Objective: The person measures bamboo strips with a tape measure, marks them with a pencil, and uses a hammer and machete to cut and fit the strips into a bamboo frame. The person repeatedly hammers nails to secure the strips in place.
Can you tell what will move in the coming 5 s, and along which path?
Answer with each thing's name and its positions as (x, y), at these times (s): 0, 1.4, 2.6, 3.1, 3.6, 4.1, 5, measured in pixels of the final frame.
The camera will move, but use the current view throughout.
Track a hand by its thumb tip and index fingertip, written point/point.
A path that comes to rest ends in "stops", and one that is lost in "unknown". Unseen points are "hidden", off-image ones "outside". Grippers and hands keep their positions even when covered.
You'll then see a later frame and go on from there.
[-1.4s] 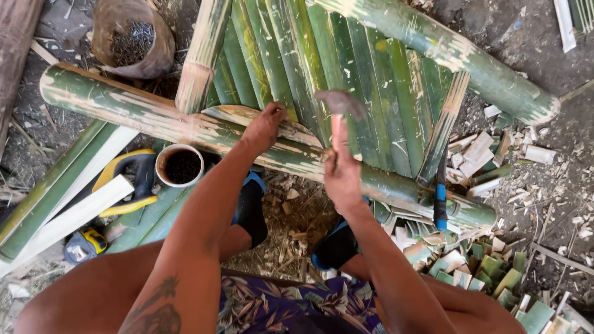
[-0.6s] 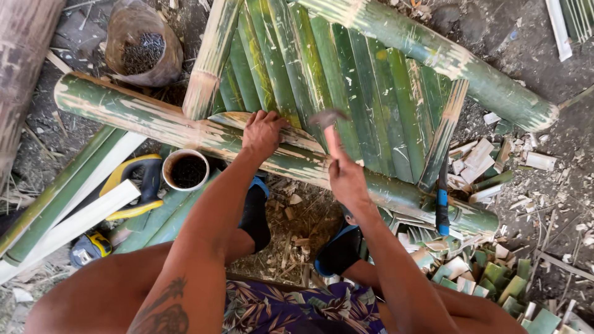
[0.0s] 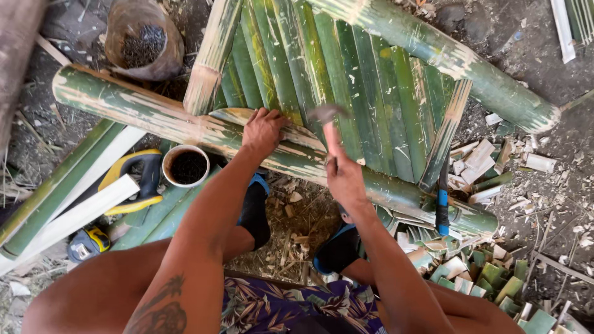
claw hammer: (335, 150) (291, 167) (291, 143) (284, 129) (279, 131) (299, 120) (279, 134)
left hand: (281, 135)/(289, 120) (215, 167)/(214, 167) (248, 117)/(245, 111) (249, 118)/(246, 111) (248, 119)/(247, 114) (233, 115)/(242, 109) (228, 115)/(243, 109)
right hand: (328, 163)/(330, 134) (291, 181)/(289, 146) (292, 151)/(288, 117) (281, 141)/(278, 105) (283, 137)/(276, 106) (292, 137)/(298, 105) (277, 146)/(272, 118)

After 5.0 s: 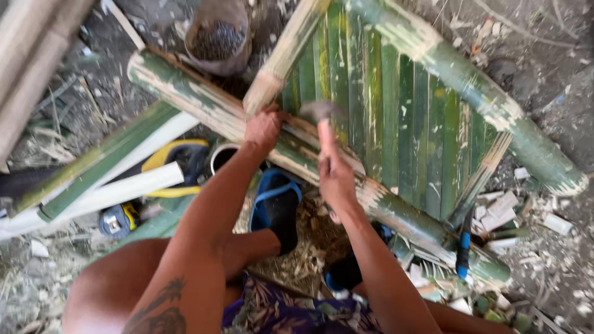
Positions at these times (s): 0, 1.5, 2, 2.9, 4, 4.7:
claw hammer: (328, 147) (314, 140) (306, 139) (312, 131) (331, 143) (342, 136)
left hand: (277, 118)/(291, 115) (266, 106)/(277, 100) (231, 51)/(224, 40) (251, 17)/(251, 7) (302, 121)/(304, 114) (297, 128)/(300, 96)
right hand: (322, 157)/(325, 130) (309, 148)/(320, 121) (301, 147)/(309, 144) (304, 135)/(306, 135) (328, 163)/(334, 123) (333, 144)/(346, 113)

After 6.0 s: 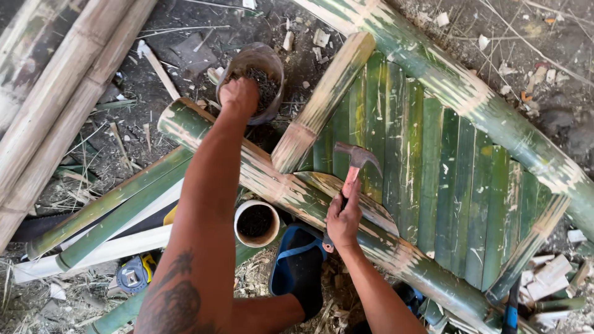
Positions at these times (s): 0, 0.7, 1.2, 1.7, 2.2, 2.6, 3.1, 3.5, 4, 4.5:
claw hammer: (348, 186) (401, 243) (429, 260) (415, 254) (410, 253) (408, 263) (421, 240) (396, 249) (330, 214) hidden
left hand: (248, 92)/(249, 91) (356, 171)/(357, 162) (368, 207)/(369, 201) (366, 214)/(368, 195) (361, 217)/(360, 197) (360, 217)/(361, 197) (360, 214)/(361, 194) (350, 193)/(357, 181) (288, 158)/(285, 152) (325, 197)/(324, 193)
right hand: (338, 197)/(357, 179) (390, 244)/(406, 223) (407, 264)/(430, 241) (393, 263)/(417, 234) (394, 252)/(420, 231) (395, 259)/(418, 240) (399, 244)/(425, 221) (388, 248)/(396, 229) (324, 221)/(333, 205) (379, 217)/(389, 206)

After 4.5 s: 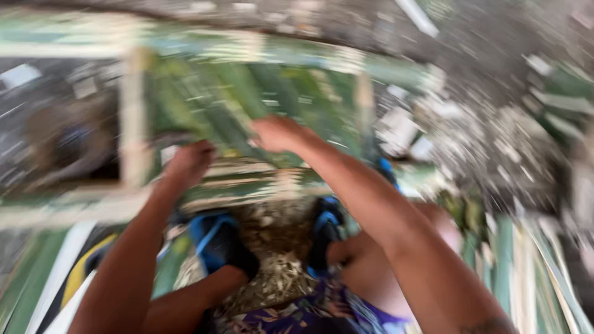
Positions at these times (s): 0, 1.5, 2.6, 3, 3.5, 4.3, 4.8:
machete with blue handle: (379, 150) (379, 150) (379, 150) (379, 150) (411, 169) (429, 168) (426, 169)
long pale bamboo strip: hidden outside (364, 168) (358, 159) (377, 142) (352, 234) (348, 235)
left hand: (211, 158)/(212, 157) (469, 308)/(466, 296) (325, 206)/(325, 209) (322, 159)/(319, 161) (383, 159)/(385, 128) (399, 199)/(383, 212) (395, 201)/(384, 207)
right hand: (253, 145)/(260, 134) outside (382, 176)/(375, 159) (379, 174)/(374, 154) (402, 191)/(408, 187) (400, 207)/(409, 206) (400, 206)/(406, 206)

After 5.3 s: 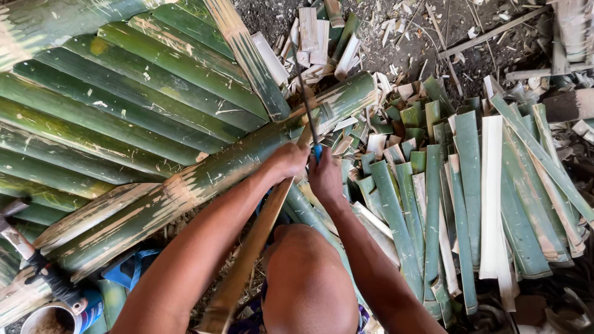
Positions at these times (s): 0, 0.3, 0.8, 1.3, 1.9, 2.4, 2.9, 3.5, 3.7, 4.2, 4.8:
machete with blue handle: (307, 107) (327, 93) (329, 92) (309, 115) (305, 121) (319, 113) (246, 95) (260, 97) (258, 94) (259, 93) (264, 87)
long pale bamboo strip: (269, 212) (264, 211) (258, 214) (256, 210) (198, 180) (188, 88) (237, 139) (244, 138) stops
left hand: (307, 150)/(302, 163) (308, 149)/(298, 166) (302, 158)/(297, 164) (300, 152)/(287, 157) (288, 157)/(272, 157) (157, 59)/(134, 50) (226, 161)/(212, 144) (229, 155)/(221, 135) (231, 156)/(221, 135) (226, 157)/(218, 137) (222, 159)/(213, 138)
right hand: (316, 159)/(324, 152) (325, 164)/(334, 158) (321, 157)/(331, 153) (316, 154)/(326, 148) (324, 159)/(329, 159) (308, 156)/(317, 157) (260, 136)/(269, 110) (268, 134)/(277, 110) (271, 134)/(280, 113) (269, 131)/(276, 114) (271, 128)/(281, 108)

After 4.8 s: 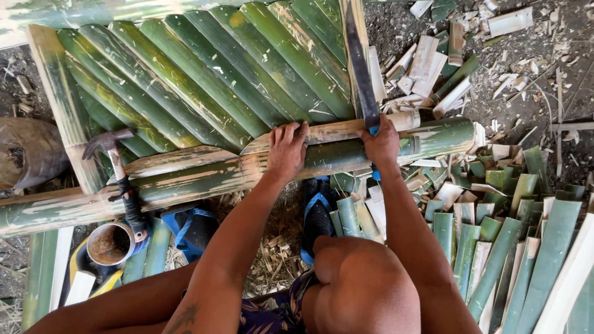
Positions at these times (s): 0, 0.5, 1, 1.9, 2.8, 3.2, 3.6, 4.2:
machete with blue handle: (366, 88) (375, 90) (374, 86) (450, 116) (416, 142) (406, 153) (401, 155) (371, 103)
long pale bamboo strip: (331, 132) (334, 131) (337, 132) (356, 71) (422, 94) (427, 110) (421, 98) (330, 138)
left hand: (304, 145)/(305, 122) (310, 144)/(306, 121) (349, 139)/(352, 118) (351, 89)/(345, 79) (420, 141)/(425, 125) (425, 142)/(431, 123) (426, 139)/(425, 109) (339, 149)/(340, 121)
right hand: (360, 131)/(378, 116) (363, 130)/(378, 120) (365, 129)/(382, 118) (398, 148)/(409, 150) (407, 168)/(414, 169) (400, 165)/(409, 168) (398, 170)/(404, 169) (366, 142)/(377, 125)

